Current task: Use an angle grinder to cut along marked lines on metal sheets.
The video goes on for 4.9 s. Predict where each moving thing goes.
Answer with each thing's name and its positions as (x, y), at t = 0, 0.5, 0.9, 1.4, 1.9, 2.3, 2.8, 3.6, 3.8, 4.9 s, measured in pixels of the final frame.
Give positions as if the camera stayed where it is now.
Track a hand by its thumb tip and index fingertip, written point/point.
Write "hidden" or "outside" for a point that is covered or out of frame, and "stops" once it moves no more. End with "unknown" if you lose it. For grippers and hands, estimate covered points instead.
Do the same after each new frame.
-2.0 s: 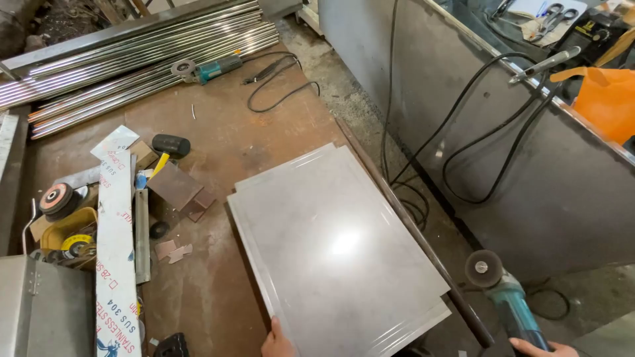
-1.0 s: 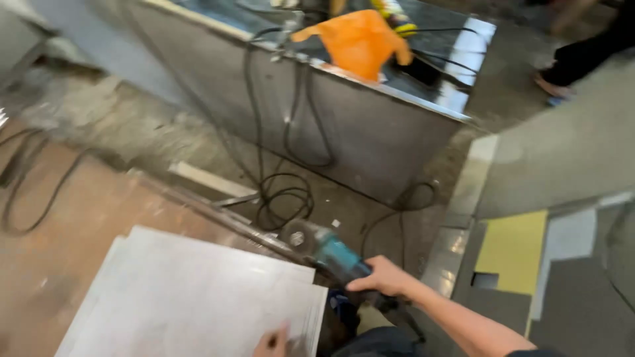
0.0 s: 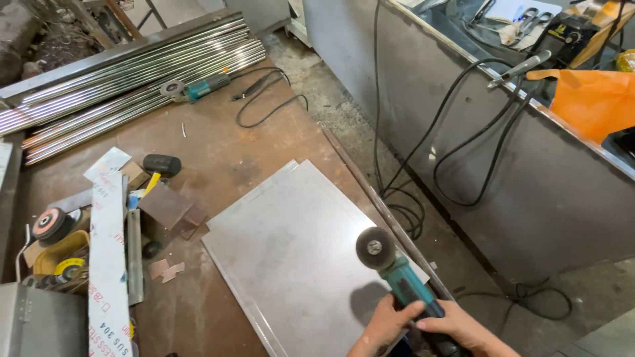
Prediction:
teal angle grinder: (405, 284) (470, 295) (493, 304) (489, 303) (485, 302) (482, 302) (491, 315) (507, 333) (518, 324) (488, 298)
notched steel sheet: (310, 266) (310, 266) (307, 272) (299, 271) (301, 268) (294, 260) (296, 264) (295, 268) (303, 277) (306, 273)
left hand: (414, 299)/(413, 296) (393, 336)/(396, 338) (346, 291)/(320, 267) (411, 319)/(391, 266) (409, 308)/(398, 269) (413, 323)/(407, 274) (408, 340)/(409, 287) (359, 298)/(335, 259) (348, 298)/(319, 258) (343, 298)/(307, 256)
right hand: (420, 318)/(417, 321) (481, 334)/(489, 337) (506, 345)/(514, 341) unknown

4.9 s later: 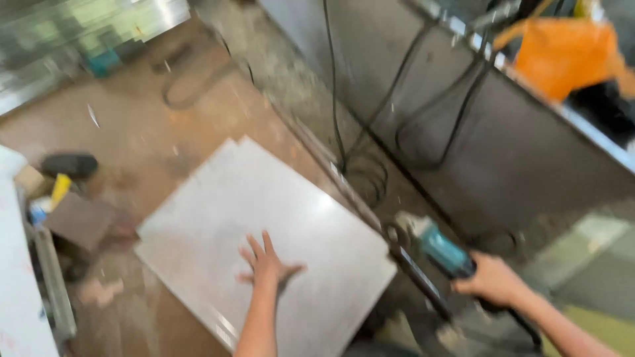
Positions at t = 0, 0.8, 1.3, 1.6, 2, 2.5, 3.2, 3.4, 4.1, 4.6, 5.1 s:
teal angle grinder: (442, 251) (452, 251) (450, 247) (448, 246) (444, 242) (417, 223) (361, 189) (343, 177) (295, 143) (275, 132) (294, 143)
left hand: (307, 270)/(263, 232) (313, 270)/(264, 233) (313, 268)/(263, 231) (313, 269)/(264, 232) (317, 273)/(267, 244) (315, 267)/(266, 245) (313, 265)/(264, 244) (312, 265)/(263, 245) (307, 262)/(257, 243) (303, 262)/(254, 243) (307, 260)/(261, 239)
right hand: (456, 285)/(468, 267) (477, 286)/(491, 258) (475, 283)/(489, 256) (473, 281)/(487, 253) (468, 276)/(482, 247) (440, 255)/(456, 231) (379, 218)/(398, 195) (361, 206)/(378, 183) (310, 169)/(327, 152) (291, 158)/(309, 142) (309, 168)/(326, 151)

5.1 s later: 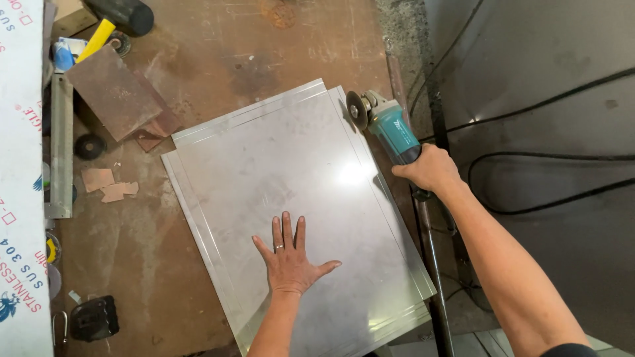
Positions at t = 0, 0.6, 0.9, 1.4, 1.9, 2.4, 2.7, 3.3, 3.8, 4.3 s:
teal angle grinder: (393, 132) (431, 203) (449, 238) (482, 297) (500, 327) (464, 267) (442, 225) (403, 138) (388, 107) (418, 170)
right hand: (395, 171)/(420, 161) (434, 241)/(461, 229) (452, 281)/(480, 266) (491, 344)/(518, 325) outside (471, 315)/(498, 300) (446, 269)/(474, 256) (404, 178)/(429, 167) (387, 148)/(413, 139) (420, 209)/(446, 196)

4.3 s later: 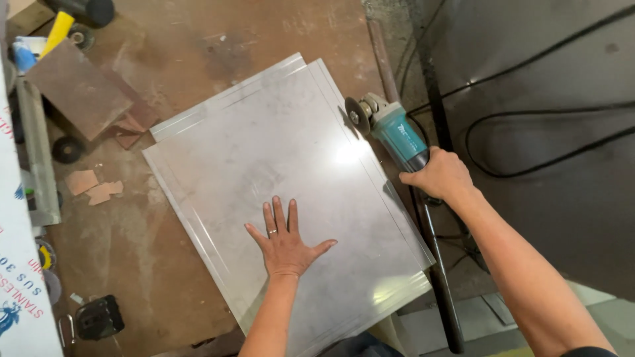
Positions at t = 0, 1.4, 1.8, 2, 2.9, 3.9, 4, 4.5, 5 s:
teal angle grinder: (399, 138) (494, 293) (458, 243) (432, 202) (363, 77) (485, 283) (493, 297) (505, 305) (484, 294)
left hand: (335, 246)/(293, 202) (336, 249)/(291, 203) (335, 246)/(289, 202) (333, 246)/(288, 203) (333, 245)/(289, 202) (337, 248)/(293, 204) (341, 247)/(297, 204) (412, 262)/(398, 212) (329, 245)/(273, 201)
right hand: (403, 177)/(430, 162) (508, 342)/(531, 322) (466, 288)/(492, 272) (436, 244)/(464, 230) (369, 123)/(394, 111) (494, 327)/(520, 309) (504, 342)/(529, 322) (510, 351)/(536, 340) (497, 339)/(525, 324)

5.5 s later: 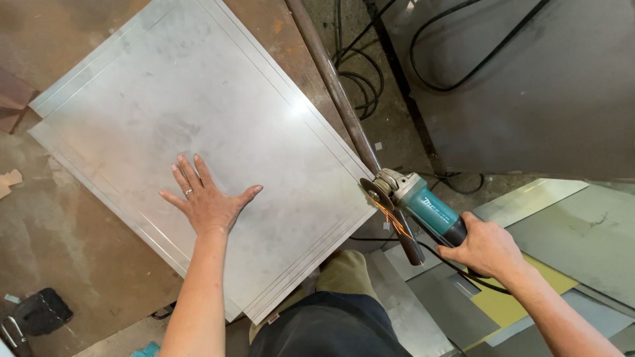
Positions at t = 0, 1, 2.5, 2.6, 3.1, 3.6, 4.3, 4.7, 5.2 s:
teal angle grinder: (426, 208) (376, 151) outside outside (292, 51) (364, 133) (431, 208) (423, 200) (379, 154)
notched steel sheet: (203, 153) (208, 157) (214, 157) (214, 157) (219, 162) (219, 161) (212, 156) (216, 156) (219, 159)
right hand: (440, 250)/(465, 230) (385, 193)/(413, 173) (269, 47)/(298, 33) (266, 45)/(297, 31) (306, 97)/(334, 80) (373, 173)/(400, 153) (445, 249)/(467, 224) (436, 244)/(461, 222) (388, 196)/(415, 176)

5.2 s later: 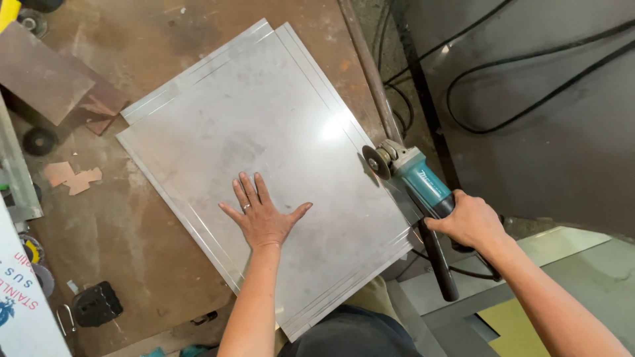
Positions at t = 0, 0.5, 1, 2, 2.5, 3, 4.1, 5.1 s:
teal angle grinder: (421, 182) (395, 142) (357, 91) (356, 86) (413, 170) (457, 235) (455, 264) (397, 178)
notched steel sheet: (269, 176) (272, 177) (273, 177) (270, 174) (269, 173) (263, 175) (283, 203) outside
left hand: (310, 206)/(253, 175) (309, 206)/(252, 172) (308, 206)/(254, 175) (309, 203)/(253, 169) (310, 203)/(254, 170) (305, 204)/(247, 172) (374, 275)/(383, 248) outside
right hand: (429, 223)/(455, 206) (402, 183)/(428, 167) (365, 133)/(390, 119) (362, 127)/(389, 111) (419, 209)/(444, 193) (465, 272)/(489, 256) (446, 292)/(452, 295) (402, 211)/(394, 202)

